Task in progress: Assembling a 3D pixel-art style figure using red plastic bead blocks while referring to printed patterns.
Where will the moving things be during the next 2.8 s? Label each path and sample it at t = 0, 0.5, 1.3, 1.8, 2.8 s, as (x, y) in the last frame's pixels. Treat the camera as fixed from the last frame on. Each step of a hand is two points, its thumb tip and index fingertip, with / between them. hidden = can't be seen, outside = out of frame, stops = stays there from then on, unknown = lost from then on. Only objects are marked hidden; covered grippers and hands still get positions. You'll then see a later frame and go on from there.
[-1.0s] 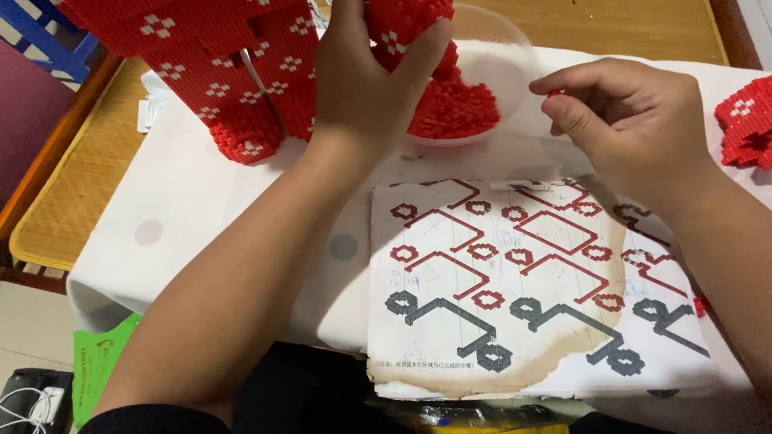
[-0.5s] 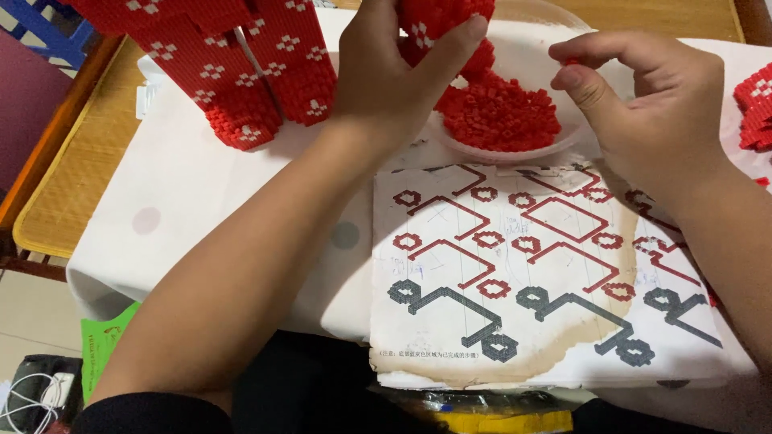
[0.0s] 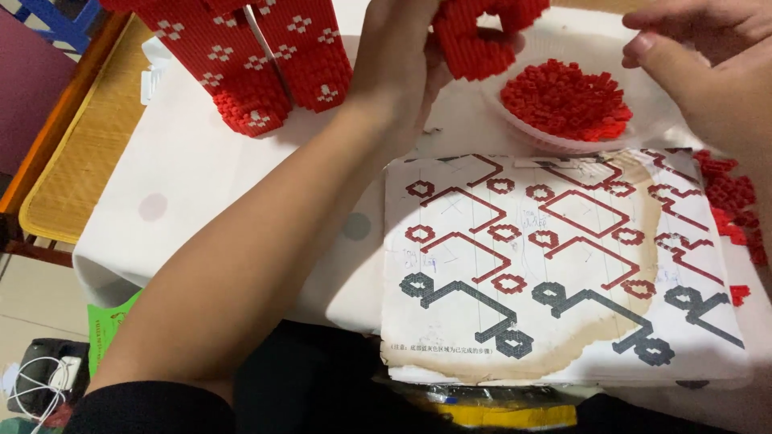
red bead-block figure part with white flowers: (485, 34) (551, 61) (592, 276) (592, 261) (580, 262)
left hand: outside (546, 124)/(543, 17) (428, 230)/(430, 216) (431, 234)/(424, 161) (444, 235)/(451, 155)
right hand: (638, 33)/(629, 20) (642, 199)/(721, 1) (580, 292)/(535, 230) (585, 277)/(532, 221) (577, 286)/(528, 220)

